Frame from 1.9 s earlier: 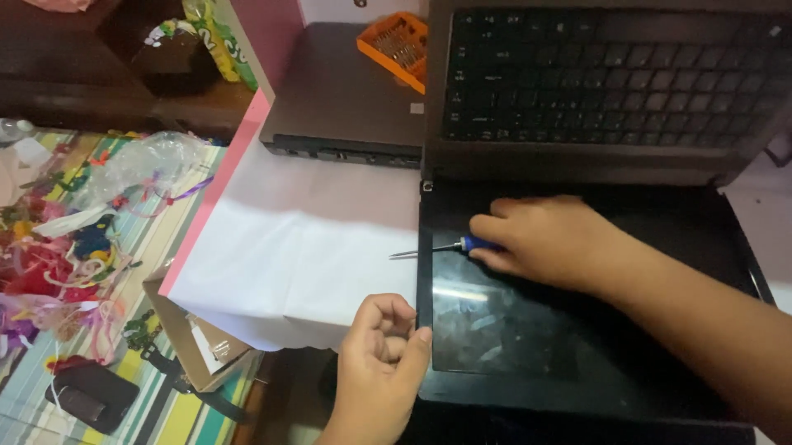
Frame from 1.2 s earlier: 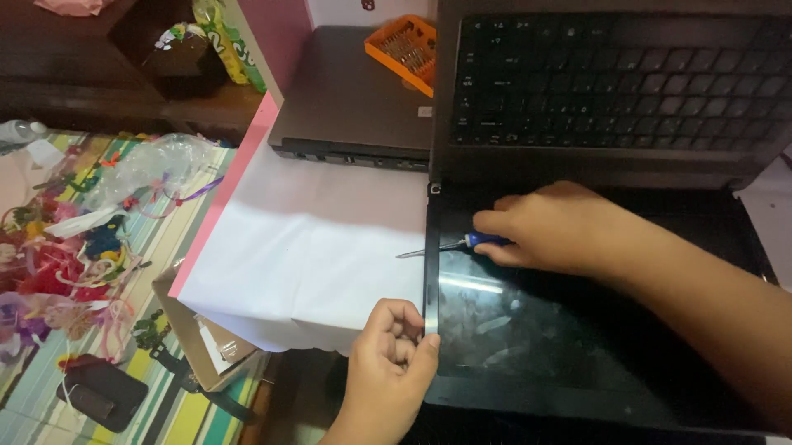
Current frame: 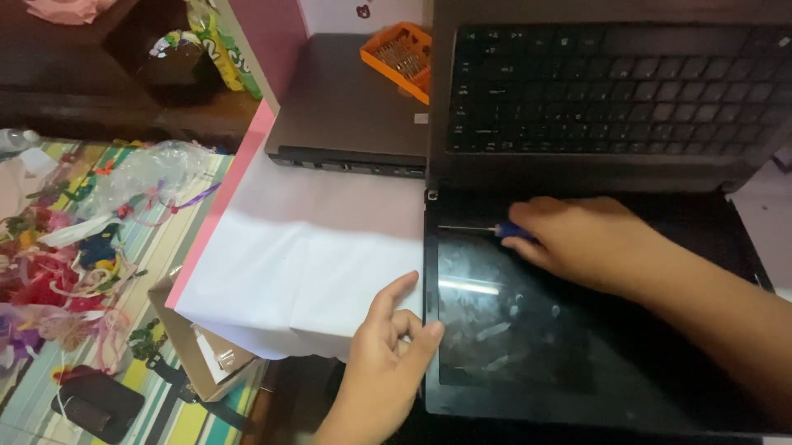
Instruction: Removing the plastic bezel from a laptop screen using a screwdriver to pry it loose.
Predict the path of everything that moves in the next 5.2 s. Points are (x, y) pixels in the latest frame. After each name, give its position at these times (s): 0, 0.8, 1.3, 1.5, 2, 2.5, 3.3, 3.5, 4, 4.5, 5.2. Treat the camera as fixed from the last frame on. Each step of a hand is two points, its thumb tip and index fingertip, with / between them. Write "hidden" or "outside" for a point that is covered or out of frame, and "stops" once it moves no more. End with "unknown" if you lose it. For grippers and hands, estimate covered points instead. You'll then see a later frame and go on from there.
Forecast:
blue-handled screwdriver: (495, 230) (766, 190) (704, 217) (684, 234) (643, 232) (646, 227) (631, 235) (730, 162) outside outside outside
black plastic screen bezel: (600, 309) (605, 310) (610, 308) (609, 309) (622, 311) (620, 311) (624, 299) (629, 288) (617, 298) (632, 286) (641, 265)
left hand: (436, 322)/(416, 274) (446, 260)/(432, 260) (446, 253)/(436, 264) (456, 252)/(438, 264) (455, 250)/(443, 267) (448, 244)/(441, 263) (433, 237)/(446, 249) (425, 246)/(462, 234) (441, 230)/(426, 256) (437, 236)/(440, 217) (430, 224)/(437, 207)
right hand: (509, 244)/(527, 229) (722, 239)/(757, 192) (730, 231)/(736, 208) (705, 233)/(695, 197) (694, 233)/(684, 219) (682, 193)/(667, 218) (679, 235)/(662, 223) (702, 197)/(684, 186) (770, 234)/outside outside (770, 220)/outside

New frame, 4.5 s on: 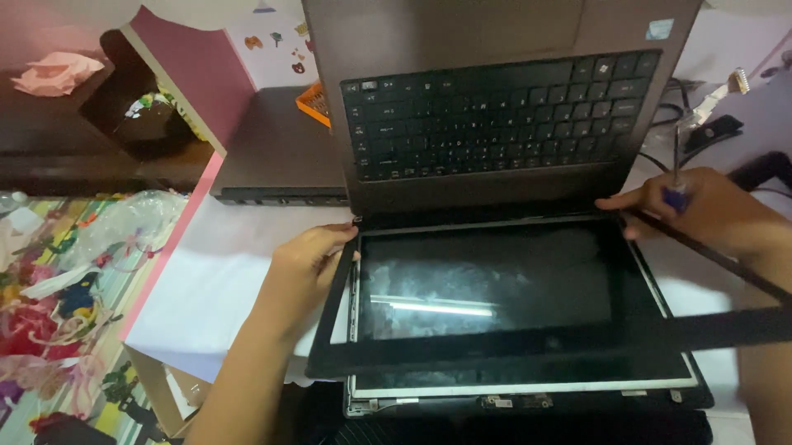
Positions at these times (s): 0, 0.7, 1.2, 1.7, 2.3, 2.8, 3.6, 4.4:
blue-handled screwdriver: (676, 183) (694, 164) (693, 169) (681, 171) (676, 172) (654, 179) (626, 197) (625, 207)
black plastic screen bezel: (526, 284) (531, 265) (520, 262) (524, 304) (537, 274) (528, 269) (530, 297) (528, 296)
left hand: (353, 254)/(355, 236) (351, 244)/(357, 228) (355, 235)/(360, 210) (352, 237)/(369, 223) (355, 235)/(363, 222) (355, 223)/(348, 200) (357, 234)/(346, 256) (349, 181)/(349, 195)
right hand: (664, 219)/(668, 223) (636, 216)/(678, 205) (638, 216)/(692, 209) (666, 213)/(694, 213) (648, 219)/(675, 207) (627, 213)/(646, 205) (628, 224)/(627, 209) (634, 231)/(630, 198)

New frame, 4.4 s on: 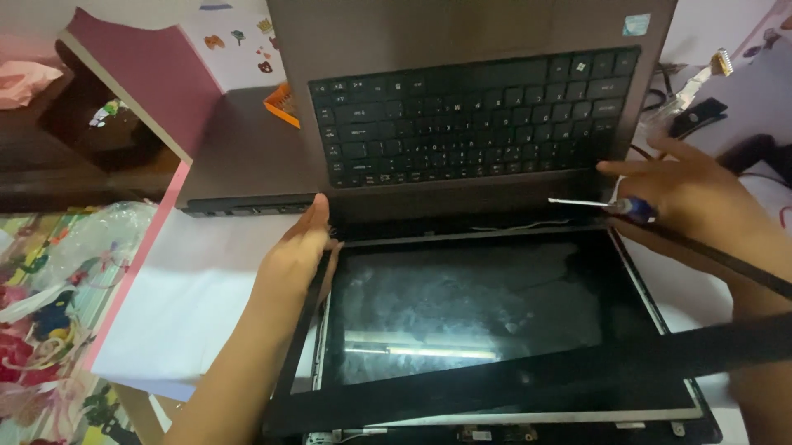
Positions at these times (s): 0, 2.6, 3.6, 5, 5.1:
blue-handled screwdriver: (611, 205) (675, 156) (662, 167) (692, 123) (692, 125)
black plastic screen bezel: (514, 307) (506, 280) (491, 323) (496, 330) (496, 330)
left hand: (315, 196)/(321, 207) (338, 272)/(329, 247) (334, 302)/(336, 254) (315, 254)/(325, 236) (318, 255)/(325, 249)
right hand: (621, 231)/(616, 196) (653, 204)/(655, 180) (654, 214)/(633, 180) (649, 136)/(630, 156) (652, 136)/(634, 150)

